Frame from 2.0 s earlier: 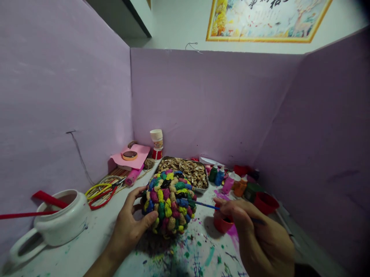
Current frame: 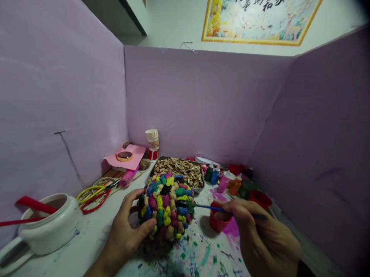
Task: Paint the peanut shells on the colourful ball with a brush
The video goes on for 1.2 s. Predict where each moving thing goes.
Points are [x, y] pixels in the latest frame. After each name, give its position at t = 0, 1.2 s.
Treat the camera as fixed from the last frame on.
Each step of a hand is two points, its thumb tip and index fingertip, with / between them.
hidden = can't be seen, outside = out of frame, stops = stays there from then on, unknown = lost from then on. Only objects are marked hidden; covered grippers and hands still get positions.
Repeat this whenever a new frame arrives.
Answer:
colourful peanut shell ball: [166, 205] [152, 195]
blue paintbrush: [220, 209] [221, 196]
left hand: [152, 214]/[142, 192] [133, 196]/[129, 185]
right hand: [233, 205]/[223, 214] [235, 196]/[225, 203]

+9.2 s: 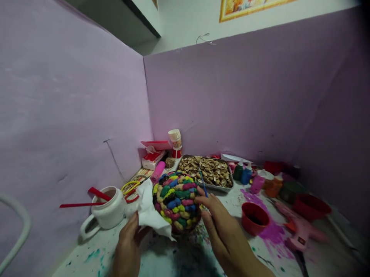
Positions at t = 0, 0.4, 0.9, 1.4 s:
colourful peanut shell ball: [177, 202] [190, 198] [195, 196] [189, 194]
blue paintbrush: [203, 185] [216, 180] stops
white tissue: hidden [169, 205] [179, 195] [144, 199]
right hand: [202, 213]/[194, 202] [215, 201]/[206, 193] [215, 199]/[205, 193] [216, 198]/[207, 193]

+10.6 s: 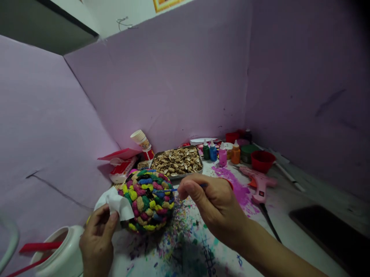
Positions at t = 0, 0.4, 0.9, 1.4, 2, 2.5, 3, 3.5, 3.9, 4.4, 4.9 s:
blue paintbrush: [173, 190] [173, 194] [176, 193] [175, 200] [175, 200] [174, 199] [173, 196] [175, 194] [171, 197] [163, 216] [161, 218]
white tissue: [116, 205] [116, 206] [121, 205] [121, 205] [120, 204] [119, 205] [119, 206] [119, 205] [121, 204] [124, 204] [126, 204]
left hand: [115, 212]/[110, 208] [104, 212]/[112, 207] [118, 208]/[118, 200] [118, 210]/[119, 199] [117, 210]/[118, 202] [116, 210]/[118, 202] [115, 208]/[118, 200] [115, 208]/[116, 203] [117, 209]/[118, 199] [117, 210]/[119, 199] [119, 209]/[122, 199]
right hand: [185, 182]/[181, 201] [182, 185]/[179, 204] [190, 183]/[185, 204] [184, 187]/[183, 207] [186, 191]/[183, 209] [185, 191]/[182, 208] [185, 194]/[177, 207] [186, 188]/[178, 201] [181, 196]/[176, 208] [167, 234]/[166, 241] [164, 236]/[165, 241]

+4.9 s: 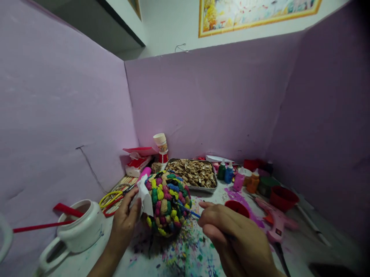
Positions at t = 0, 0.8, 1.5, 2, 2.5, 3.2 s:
blue paintbrush: [197, 215] [204, 209] [233, 196] [251, 191] [214, 205] [208, 204]
right hand: [202, 231]/[198, 237] [220, 206]/[212, 219] [231, 189]/[242, 206] [258, 171]/[255, 188] [227, 198]/[218, 214] [222, 199]/[214, 215]

